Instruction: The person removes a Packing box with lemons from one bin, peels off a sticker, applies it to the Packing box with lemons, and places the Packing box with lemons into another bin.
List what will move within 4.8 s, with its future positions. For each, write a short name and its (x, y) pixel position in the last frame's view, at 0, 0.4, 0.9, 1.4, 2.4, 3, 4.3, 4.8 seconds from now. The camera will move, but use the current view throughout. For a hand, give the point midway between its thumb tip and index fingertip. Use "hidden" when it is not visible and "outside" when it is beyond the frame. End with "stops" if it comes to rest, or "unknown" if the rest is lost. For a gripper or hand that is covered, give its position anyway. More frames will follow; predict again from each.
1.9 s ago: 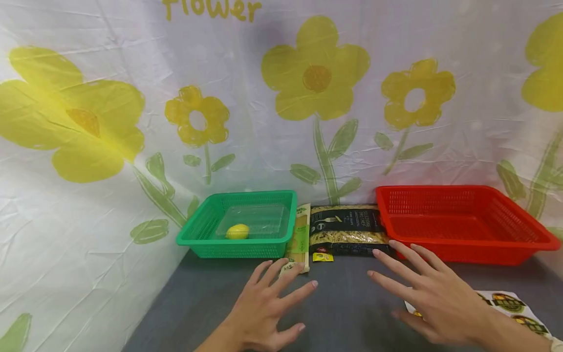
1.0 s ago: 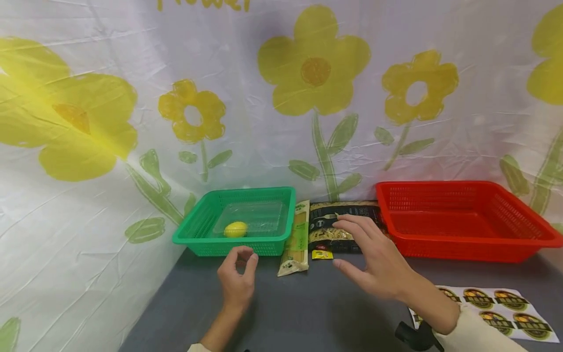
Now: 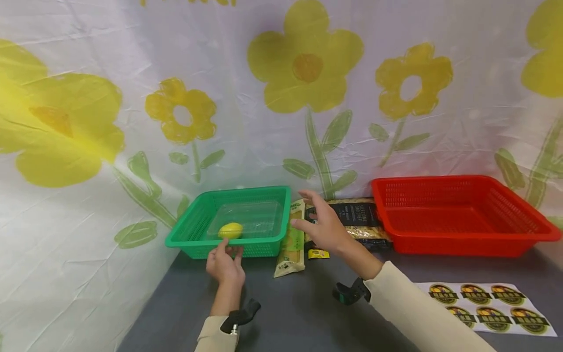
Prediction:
clear plastic packing box with a lemon: (245, 220) (245, 220) (245, 220) (244, 220) (237, 221) (242, 216) (289, 201) (309, 218)
right hand: (288, 204) (280, 202) (261, 200) (263, 203) (260, 209) (257, 199) (317, 188) (342, 204)

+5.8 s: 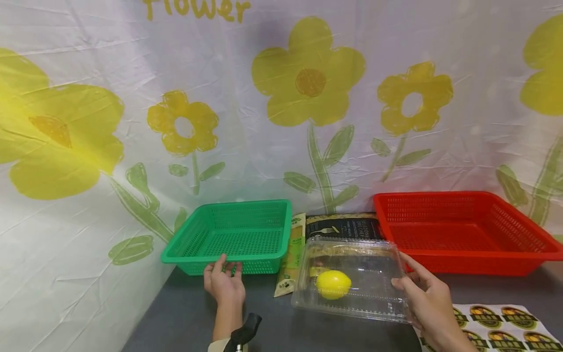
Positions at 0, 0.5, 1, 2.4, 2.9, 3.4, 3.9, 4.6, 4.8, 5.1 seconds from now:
clear plastic packing box with a lemon: (351, 280) (351, 294) (352, 297) stops
left hand: (215, 257) (215, 256) (215, 257) (235, 265) (277, 277) (293, 285) (294, 290) stops
right hand: (387, 262) (384, 277) (384, 283) (388, 279) (404, 280) (430, 293) (435, 310) (436, 310) (438, 310) (441, 308)

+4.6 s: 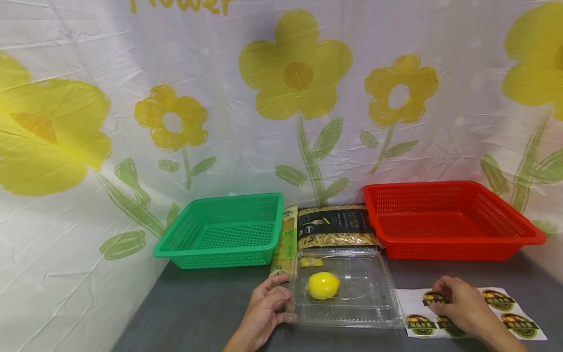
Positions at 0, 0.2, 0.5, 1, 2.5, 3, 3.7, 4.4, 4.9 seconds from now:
round black and yellow fruit sticker: (434, 299) (434, 301) (434, 299) (424, 279) (345, 261) (337, 267) stops
left hand: (284, 281) (284, 281) (284, 281) (282, 281) (319, 259) (321, 263) (321, 270) (319, 270) (317, 265)
right hand: (421, 295) (423, 296) (426, 293) (413, 271) (339, 254) (332, 259) (331, 265) (330, 270) (335, 257)

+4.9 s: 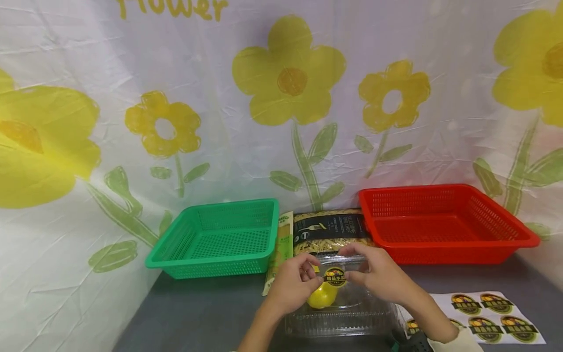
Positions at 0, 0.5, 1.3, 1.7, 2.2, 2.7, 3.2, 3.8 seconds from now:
clear plastic packing box with a lemon: (341, 294) (341, 294) (341, 294) (341, 294) (341, 291) (337, 277) (342, 232) hidden
round black and yellow fruit sticker: (335, 277) (336, 276) (336, 276) (336, 276) (336, 274) (329, 260) (332, 216) hidden
left hand: (315, 272) (289, 260) (288, 288) (289, 285) (288, 280) (281, 270) (290, 230) unknown
right hand: (333, 263) (387, 221) (477, 239) (478, 245) (481, 246) (485, 248) (486, 247) unknown

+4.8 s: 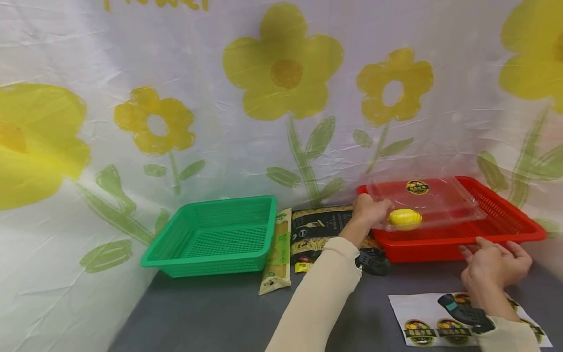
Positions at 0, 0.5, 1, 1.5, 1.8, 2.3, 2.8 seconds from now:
clear plastic packing box with a lemon: (423, 202) (419, 212) stops
round black and yellow fruit sticker: (417, 187) (416, 201) stops
left hand: (380, 208) (381, 209) (377, 205) (349, 200) (335, 202) (321, 228) (303, 249)
right hand: (485, 241) (482, 238) (482, 239) (481, 240) (479, 240) (472, 224) (426, 213)

